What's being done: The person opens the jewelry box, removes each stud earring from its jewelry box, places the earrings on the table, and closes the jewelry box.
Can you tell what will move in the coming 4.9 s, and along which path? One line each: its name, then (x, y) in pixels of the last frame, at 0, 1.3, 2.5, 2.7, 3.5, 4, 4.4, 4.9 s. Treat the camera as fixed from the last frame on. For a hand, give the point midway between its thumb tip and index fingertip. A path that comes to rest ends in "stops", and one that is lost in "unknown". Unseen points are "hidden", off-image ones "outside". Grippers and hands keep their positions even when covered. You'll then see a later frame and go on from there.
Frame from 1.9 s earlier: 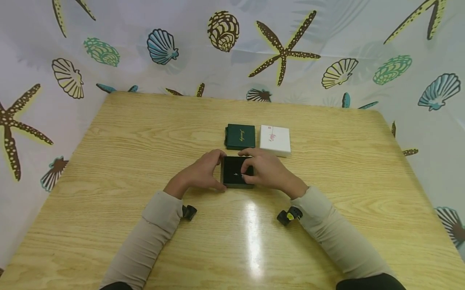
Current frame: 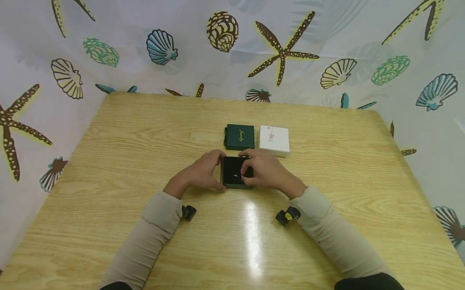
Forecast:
small stud earring: (242, 175) (243, 173) (249, 169) (252, 170) (264, 170) (265, 168) stops
right hand: (244, 175) (245, 175) (251, 169) (253, 169) (266, 170) (267, 167) stops

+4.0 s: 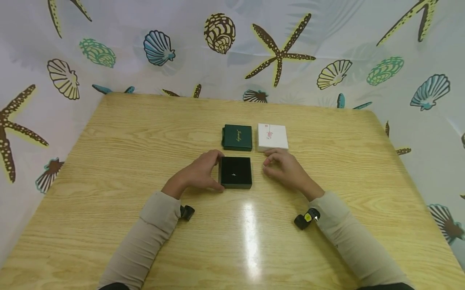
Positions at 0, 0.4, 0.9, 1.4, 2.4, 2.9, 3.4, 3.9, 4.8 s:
right hand: (265, 167) (264, 167) (263, 164) (249, 162) (234, 172) stops

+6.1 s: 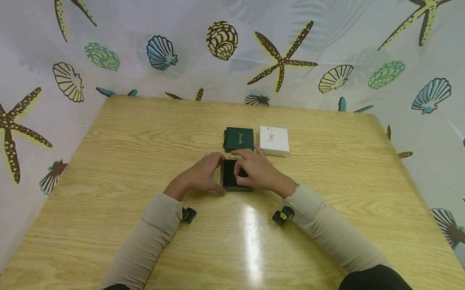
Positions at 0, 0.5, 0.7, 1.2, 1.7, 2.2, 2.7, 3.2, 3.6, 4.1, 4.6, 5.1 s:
small stud earring: (236, 176) (236, 174) (237, 173) (253, 168) (270, 171) (269, 172) (269, 174) (269, 174) hidden hidden hidden hidden
right hand: (239, 175) (239, 174) (239, 173) (255, 167) (271, 170) (272, 173) (271, 172) (250, 143) (238, 139) (233, 140) (231, 138) (228, 139)

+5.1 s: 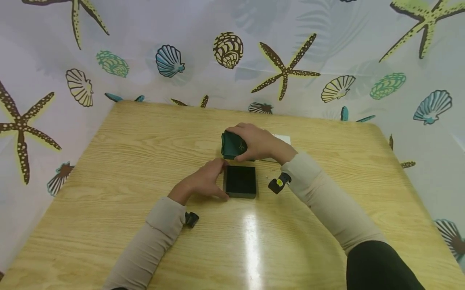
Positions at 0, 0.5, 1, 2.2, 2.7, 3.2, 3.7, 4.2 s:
green jewelry box lid with gold lettering: (237, 145) (242, 167) (241, 177) (238, 179) (239, 181) (241, 180) (242, 176) (246, 145)
green jewelry box base with black insert: (240, 181) (240, 181) (240, 181) (239, 193) (238, 195) (242, 194) (246, 191) (250, 159)
left hand: (231, 179) (231, 181) (233, 181) (232, 183) (233, 181) (233, 180) (233, 176) (237, 148)
right hand: (232, 145) (237, 165) (235, 174) (233, 179) (233, 180) (246, 180) (248, 176) (251, 148)

